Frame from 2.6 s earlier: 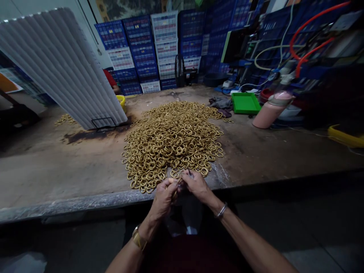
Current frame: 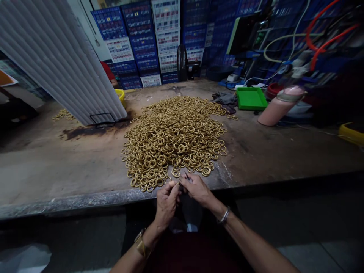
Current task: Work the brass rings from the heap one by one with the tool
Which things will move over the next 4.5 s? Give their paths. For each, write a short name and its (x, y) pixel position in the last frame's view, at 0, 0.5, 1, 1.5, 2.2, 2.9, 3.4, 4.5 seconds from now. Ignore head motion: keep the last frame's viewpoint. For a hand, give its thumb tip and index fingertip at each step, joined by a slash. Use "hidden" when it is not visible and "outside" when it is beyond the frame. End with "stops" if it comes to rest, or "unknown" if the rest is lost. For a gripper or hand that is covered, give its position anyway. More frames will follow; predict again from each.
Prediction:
small dark-bladed hand tool: (187, 177) (189, 177) (183, 186) (183, 188) (176, 174) (189, 180) (189, 174) (181, 178)
brass ring: (179, 184) (178, 186) (177, 186) (178, 187) (170, 189) hidden hidden hidden
left hand: (179, 184)/(182, 188) (178, 185)/(180, 190) (177, 184)/(178, 190) (179, 185)/(179, 193) (172, 188)/(173, 191) (178, 179)/(177, 178) (180, 182)/(180, 187) (179, 187)/(178, 193)
right hand: (180, 178)/(181, 184) (180, 179)/(182, 184) (184, 189)/(181, 191) (184, 190)/(180, 193) (177, 176)/(177, 174) (180, 181)/(183, 185) (180, 178)/(184, 182) (185, 184)/(181, 182)

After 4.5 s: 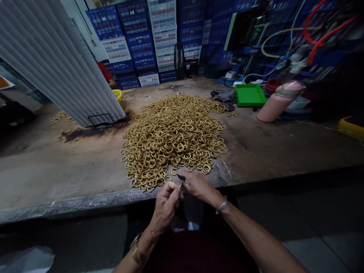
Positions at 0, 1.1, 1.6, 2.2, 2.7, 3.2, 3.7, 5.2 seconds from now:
small dark-bladed hand tool: (181, 177) (193, 170) (187, 173) (189, 173) (182, 183) (180, 170) (173, 164) (185, 172)
brass ring: (180, 186) (179, 178) (177, 179) (178, 182) (176, 183) (174, 182) hidden hidden
left hand: (179, 187)/(179, 193) (177, 179)/(177, 179) (179, 181)/(179, 186) (177, 181)/(178, 188) (177, 180)/(177, 187) (173, 183)/(175, 189) (166, 182)/(170, 187) (174, 182)/(178, 178)
right hand: (186, 183)/(181, 181) (183, 174)/(184, 176) (178, 175)/(182, 180) (181, 175)/(182, 180) (183, 186)/(181, 187) (182, 174)/(178, 170) (178, 167)/(175, 163) (177, 176)/(179, 179)

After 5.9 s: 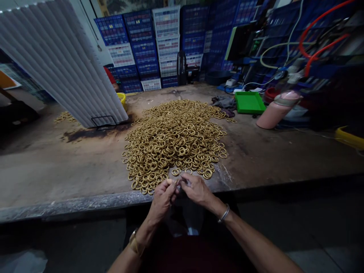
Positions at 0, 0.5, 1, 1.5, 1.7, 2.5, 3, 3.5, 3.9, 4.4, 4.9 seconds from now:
small dark-bladed hand tool: (185, 181) (181, 187) (174, 172) (176, 173) (179, 171) (187, 176) (188, 180) (183, 187) (183, 187) (184, 175) (176, 173)
brass ring: hidden hidden hidden hidden (176, 175) (178, 187) (180, 186) (179, 185) (178, 187) (179, 188) hidden
left hand: (176, 182)/(177, 190) (176, 185)/(176, 193) (170, 186)/(174, 190) (170, 183)/(170, 186) (171, 182)/(171, 181) (178, 188)/(180, 185) (180, 186)/(181, 193) (181, 185)/(180, 190) (180, 186)/(179, 192) (179, 189)/(181, 195) (173, 188)/(175, 187)
right hand: (181, 182)/(181, 185) (184, 189)/(179, 187) (176, 176)/(176, 171) (181, 177)/(177, 171) (180, 175)/(179, 174) (180, 185)/(181, 185) (182, 181)/(183, 185) (186, 189)/(182, 189) (187, 190)/(182, 190) (184, 179)/(181, 175) (179, 177)/(178, 169)

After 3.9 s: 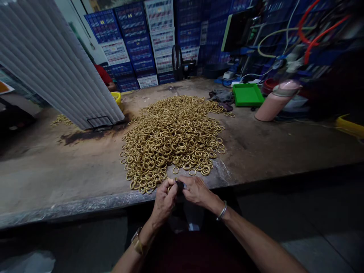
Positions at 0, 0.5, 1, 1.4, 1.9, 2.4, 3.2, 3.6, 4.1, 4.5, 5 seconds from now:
small dark-bladed hand tool: (181, 185) (182, 173) (174, 171) (176, 172) (183, 181) (185, 178) (181, 188) (181, 188) (186, 172) (180, 169) (188, 168)
left hand: (177, 184)/(177, 190) (176, 187)/(178, 193) (170, 187)/(172, 185) (168, 184)/(169, 188) (172, 182)/(174, 188) (175, 186)/(177, 191) (175, 187)/(177, 194) (174, 187)/(176, 193) (173, 190)/(175, 196) (173, 190)/(174, 189) (170, 186)/(170, 186)
right hand: (185, 188)/(181, 188) (182, 177)/(179, 172) (177, 175)/(176, 167) (176, 175)/(177, 169) (174, 182)/(178, 185) (177, 181)/(179, 185) (184, 191)/(180, 191) (182, 191)/(179, 193) (184, 175)/(183, 173) (182, 173)/(182, 169) (183, 169)/(182, 170)

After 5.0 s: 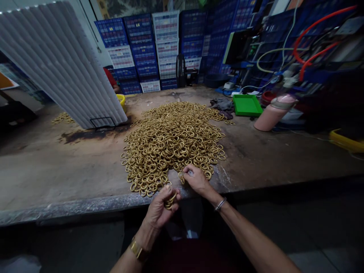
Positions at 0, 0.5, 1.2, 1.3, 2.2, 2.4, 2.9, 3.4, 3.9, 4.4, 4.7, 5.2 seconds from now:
small dark-bladed hand tool: (190, 172) (190, 171) (188, 172) (188, 171) (189, 179) (183, 185) (181, 179) (185, 178) stops
small bunch of brass rings: (169, 202) (168, 194) (169, 189) hidden hidden hidden (170, 196) (171, 199) (169, 199) hidden hidden hidden
brass ring: (182, 179) (182, 182) (183, 186) (180, 183) (177, 184) (177, 185) (181, 187) (175, 184) stops
left hand: (173, 189)/(173, 190) (170, 182)/(171, 182) (178, 184)/(181, 182) (176, 183)/(179, 183) (177, 183)/(177, 188) (177, 183)/(178, 189) (180, 188)/(180, 195) (174, 185)/(176, 188) (173, 185)/(171, 188) (174, 185)/(174, 187) (175, 185)/(176, 187) (176, 184)/(177, 189)
right hand: (185, 173)/(184, 174) (181, 179)/(182, 177) (181, 180)/(181, 179) (182, 176)/(182, 178) (182, 178)/(181, 182) (183, 187)/(180, 188) (184, 185)/(179, 182) (176, 181)/(178, 189) (178, 181)/(176, 182) (176, 179)/(177, 185) (176, 180)/(179, 183) (177, 179)/(178, 182)

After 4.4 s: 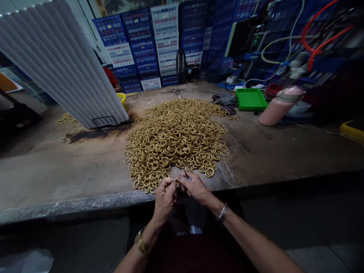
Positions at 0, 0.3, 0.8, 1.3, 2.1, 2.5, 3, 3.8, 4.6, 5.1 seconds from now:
small dark-bladed hand tool: (187, 176) (188, 174) (188, 176) (184, 184) (190, 175) (191, 173) (191, 175) (190, 182) (186, 190) (188, 175)
brass ring: (177, 183) (178, 183) (179, 183) (178, 184) (188, 209) hidden hidden hidden hidden hidden
brass ring: hidden hidden hidden hidden hidden hidden (187, 178) (180, 187) (181, 187) (184, 192)
left hand: (176, 182)/(177, 184) (178, 182)/(179, 184) (178, 181)/(179, 186) (180, 182)/(179, 186) (187, 206)/(187, 212) (188, 213)/(184, 223) (190, 210)/(189, 218) (180, 188)/(181, 189) (181, 186)/(183, 192) (183, 194)/(185, 197)
right hand: (178, 176)/(179, 182) (179, 177)/(181, 180) (180, 176)/(180, 179) (184, 186)/(182, 189) (192, 178)/(189, 175) (191, 176)/(193, 172) (189, 176)/(186, 174) (182, 181)/(184, 186) (188, 193)/(184, 194) (190, 180)/(188, 177)

